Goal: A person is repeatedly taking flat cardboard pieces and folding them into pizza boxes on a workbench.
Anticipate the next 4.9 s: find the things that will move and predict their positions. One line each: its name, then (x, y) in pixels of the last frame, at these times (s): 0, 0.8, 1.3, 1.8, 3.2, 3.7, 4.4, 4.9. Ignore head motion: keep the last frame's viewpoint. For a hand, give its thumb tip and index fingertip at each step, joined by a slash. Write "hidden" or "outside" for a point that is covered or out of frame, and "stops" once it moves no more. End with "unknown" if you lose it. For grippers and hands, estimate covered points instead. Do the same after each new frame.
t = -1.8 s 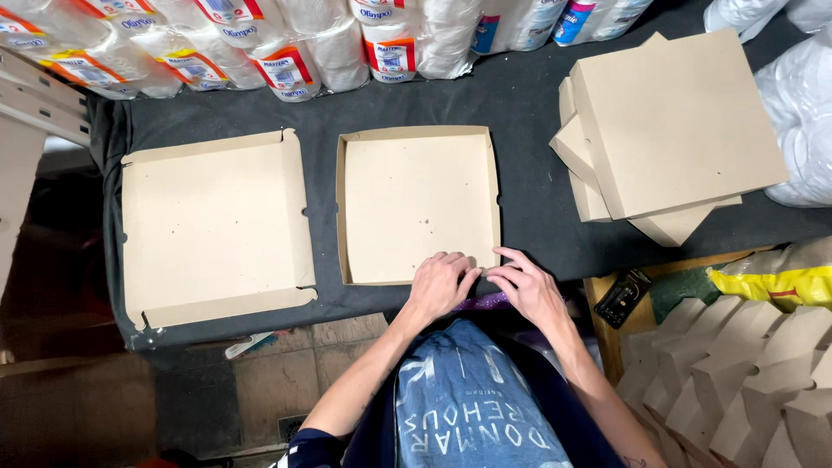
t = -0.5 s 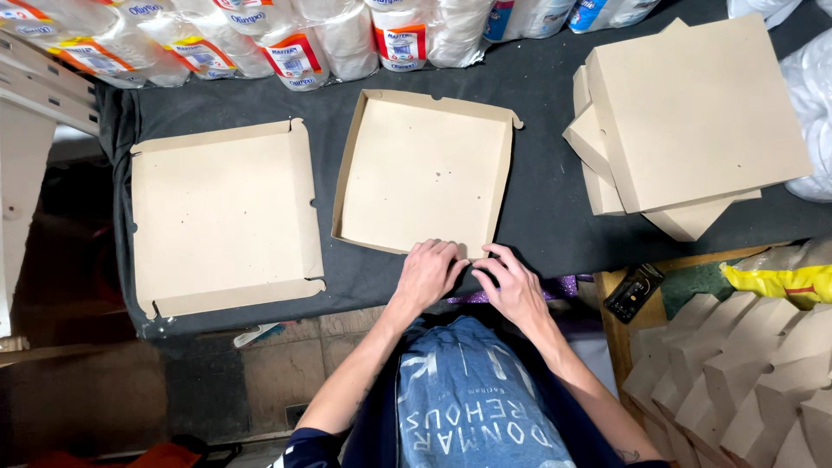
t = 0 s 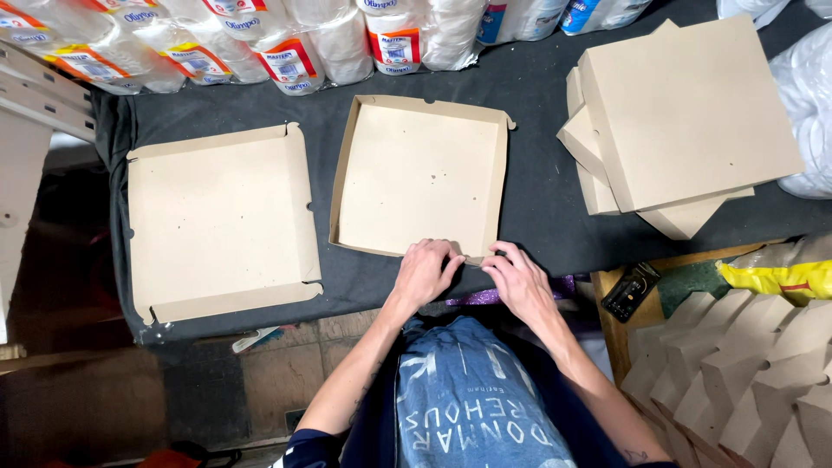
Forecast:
brown cardboard pizza box tray: (421, 179) (416, 172) (410, 183) (421, 187) (423, 191) (427, 202) (433, 208) (369, 243)
left hand: (463, 261)/(453, 263) (426, 274)/(413, 262) (464, 265)/(454, 270) (436, 297)/(433, 274) (441, 289)/(440, 280) (431, 283)/(439, 260) (325, 257)/(329, 254) (308, 329)/(265, 281)
right hand: (485, 268)/(486, 266) (501, 252)/(505, 243) (473, 270)/(475, 267) (513, 263)/(513, 261) (508, 275)/(507, 271) (514, 281)/(518, 276) (513, 229)/(517, 208) (464, 229)/(474, 213)

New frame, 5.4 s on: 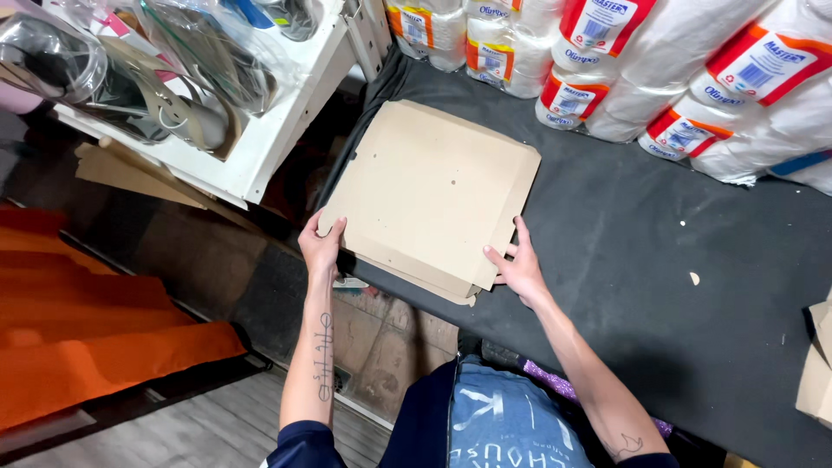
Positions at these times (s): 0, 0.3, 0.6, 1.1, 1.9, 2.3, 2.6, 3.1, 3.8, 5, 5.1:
brown cardboard pizza box tray: hidden hidden hidden hidden outside outside outside (824, 375) (669, 287) (656, 283) (658, 284)
left hand: (343, 219)/(325, 208) (345, 224)/(324, 212) (344, 223)/(324, 212) (344, 223)/(324, 211) (650, 336)/(650, 299) outside/(791, 342) (823, 358)/(784, 328) (714, 315)/(708, 313) (543, 263)/(559, 247) (668, 381)/(642, 376) (669, 381)/(644, 375)
right hand: (487, 249)/(522, 219) (479, 251)/(509, 230) (464, 267)/(508, 222) (468, 262)/(511, 224) outside (808, 444)/(817, 456) outside outside (758, 373)/(772, 335) (687, 400)/(685, 394) (702, 407)/(700, 404)

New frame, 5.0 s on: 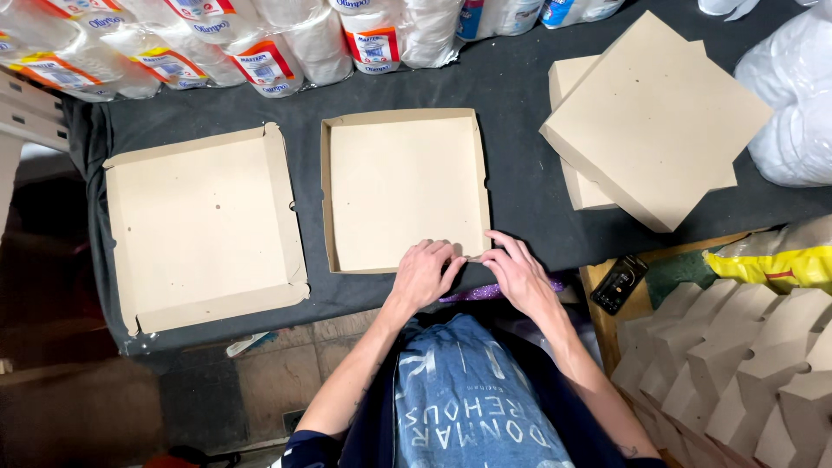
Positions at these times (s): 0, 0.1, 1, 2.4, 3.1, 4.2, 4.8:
brown cardboard pizza box tray: (406, 191) (408, 192) (400, 189) (420, 180) (404, 184) (402, 175) (403, 173)
left hand: (465, 260)/(451, 267) (463, 260)/(451, 266) (449, 273)/(441, 274) (375, 283)/(370, 267) (458, 266)/(454, 268) (386, 285)/(370, 268) (447, 266)/(445, 265)
right hand: (486, 264)/(484, 261) (499, 262)/(499, 260) (455, 274)/(457, 270) (516, 240)/(519, 228) (469, 272)/(468, 270) (484, 247)/(487, 241) (453, 272)/(452, 269)

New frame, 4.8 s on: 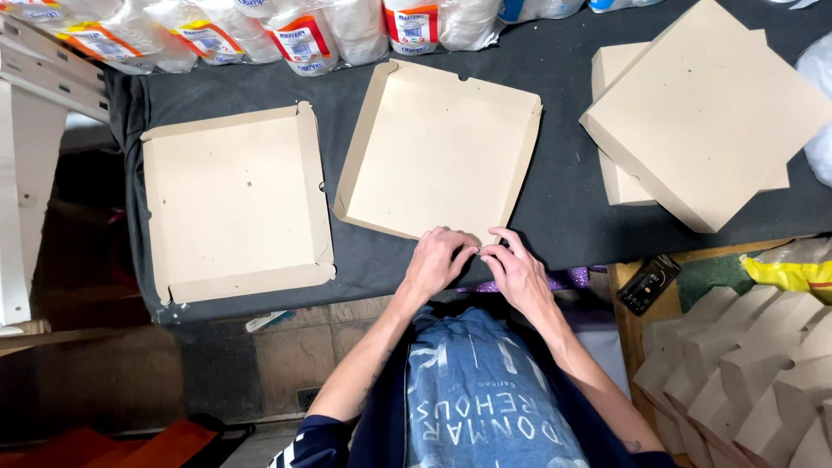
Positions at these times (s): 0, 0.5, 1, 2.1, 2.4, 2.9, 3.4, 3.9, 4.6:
brown cardboard pizza box tray: (439, 153) (447, 173) (487, 211) (250, 194) (260, 200) (252, 203) (257, 206) stops
left hand: (479, 251)/(477, 250) (463, 279)/(448, 232) (402, 294)/(419, 283) (146, 256)/(110, 233) (157, 236)/(144, 218) (150, 230)/(140, 219) (166, 218)/(143, 222) (169, 214)/(147, 224) (182, 160)/(172, 157)
right hand: (484, 258)/(484, 254) (513, 275)/(513, 270) (559, 209)/(595, 152) (309, 212)/(325, 163) (304, 220)/(326, 194) (272, 241)/(301, 180) (299, 215)/(324, 197) (299, 202)/(325, 207) (300, 201)/(306, 181)

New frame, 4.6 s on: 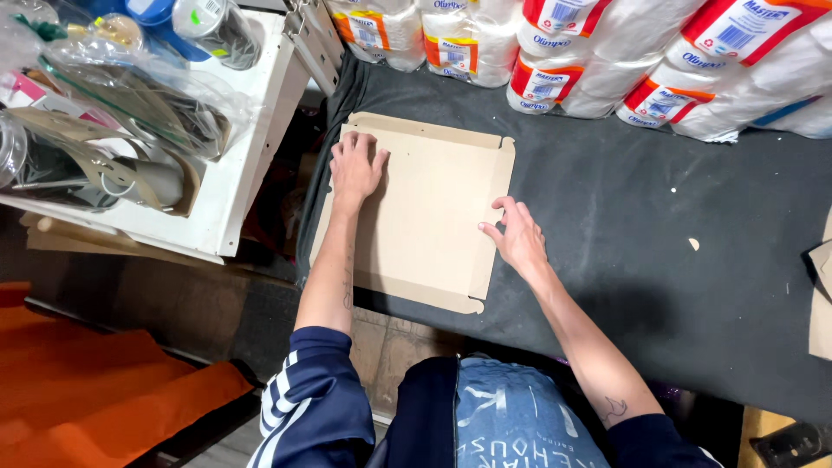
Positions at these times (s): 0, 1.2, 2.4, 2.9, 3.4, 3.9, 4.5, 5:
brown cardboard pizza box tray: hidden hidden outside outside outside outside (665, 259) (640, 252)
left hand: (385, 151)/(374, 145) (473, 251)/(457, 212) (810, 404)/(825, 384) outside/(795, 295) outside/(803, 285) (699, 268)/(693, 243) (570, 261)/(562, 225) (684, 349)/(668, 341)
right hand: (484, 228)/(495, 212) (485, 225)/(497, 209) outside outside outside outside (732, 327)/(747, 287) (700, 357)/(703, 354)

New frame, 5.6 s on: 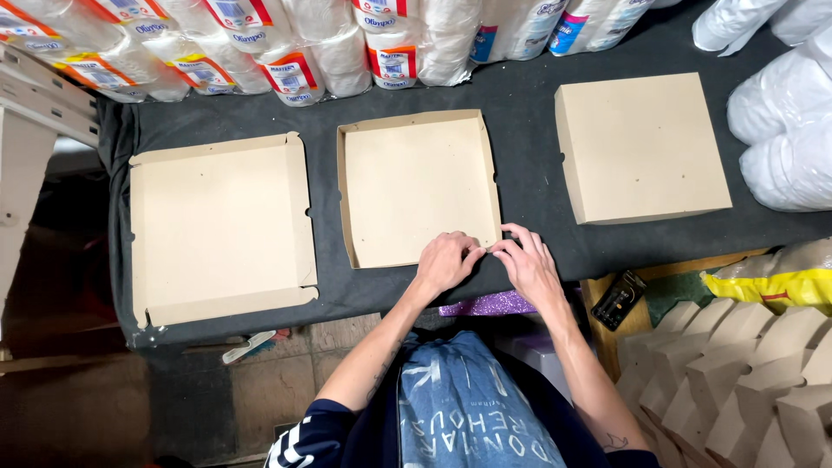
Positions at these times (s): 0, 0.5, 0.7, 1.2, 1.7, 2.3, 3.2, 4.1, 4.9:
left hand: (482, 250)/(474, 259) (482, 267)/(476, 259) (383, 305)/(413, 259) (430, 272)/(412, 265) (466, 262)/(452, 268) (361, 298)/(387, 264) (464, 258)/(454, 263) (442, 282)/(435, 264) (461, 261)/(447, 264)
right hand: (496, 255)/(497, 253) (514, 253)/(515, 251) (518, 247)/(518, 246) (451, 283)/(453, 270) (475, 266)/(475, 264) (527, 255)/(526, 254) (471, 268)/(477, 261) (499, 270)/(500, 266) (462, 272)/(467, 269)

